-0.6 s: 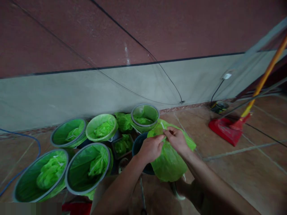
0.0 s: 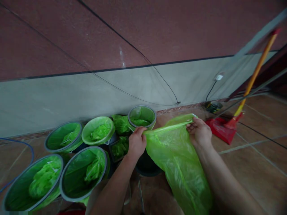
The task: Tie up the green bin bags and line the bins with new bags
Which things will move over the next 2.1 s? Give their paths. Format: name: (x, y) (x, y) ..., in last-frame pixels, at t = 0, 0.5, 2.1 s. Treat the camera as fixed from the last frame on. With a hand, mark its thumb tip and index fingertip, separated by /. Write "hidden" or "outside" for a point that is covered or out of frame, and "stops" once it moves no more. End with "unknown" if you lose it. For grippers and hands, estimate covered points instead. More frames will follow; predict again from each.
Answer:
green plastic bin bag: (180, 162) (175, 172) outside
left hand: (143, 136)/(149, 130) (150, 135)/(151, 139) (123, 123)/(128, 123)
right hand: (193, 117)/(195, 123) (164, 135)/(161, 129) unknown

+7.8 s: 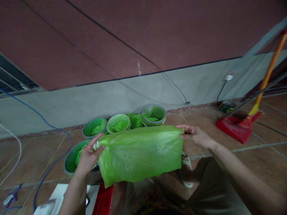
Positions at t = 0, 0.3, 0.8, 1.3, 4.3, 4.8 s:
green plastic bin bag: (141, 153) (143, 153) (149, 147) (145, 146) (165, 142) (162, 143)
left hand: (107, 145)/(103, 134) (106, 144)/(105, 139) (110, 144)/(108, 143) (117, 131)/(115, 134) unknown

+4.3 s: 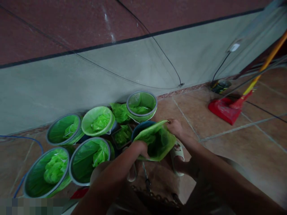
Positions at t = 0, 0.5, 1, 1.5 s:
right hand: (167, 123)/(165, 125) (159, 126)/(159, 128) (163, 130)/(164, 119) (161, 128)/(160, 132)

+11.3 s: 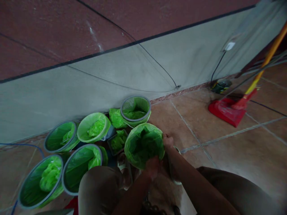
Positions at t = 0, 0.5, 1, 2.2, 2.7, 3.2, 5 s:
green plastic bin bag: (145, 145) (149, 146) (147, 147) (150, 149) (144, 152) (149, 151) (148, 154)
dark blue round bin: (145, 147) (149, 147) (147, 148) (150, 150) (144, 153) (149, 152) (148, 155)
left hand: (162, 162)/(159, 161) (155, 147)/(151, 138) (157, 148)/(159, 149) (141, 129)/(142, 127) (125, 146)/(126, 144) (130, 146)/(123, 144) (140, 129)/(140, 128)

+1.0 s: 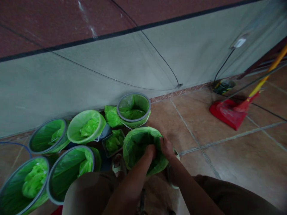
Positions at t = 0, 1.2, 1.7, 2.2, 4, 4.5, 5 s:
green plastic bin bag: (144, 150) (148, 153) (141, 156) (147, 155) (146, 158) (144, 158) (149, 160)
dark blue round bin: (144, 151) (148, 154) (141, 157) (147, 157) (146, 159) (144, 160) (149, 161)
left hand: (156, 151)/(157, 153) (139, 130)/(140, 128) (121, 148)/(121, 146) (126, 150)/(118, 146) (137, 130)/(138, 129) (138, 136)/(138, 135) (130, 144)/(129, 143)
right hand: (161, 138)/(159, 135) (153, 133)/(155, 132) unknown

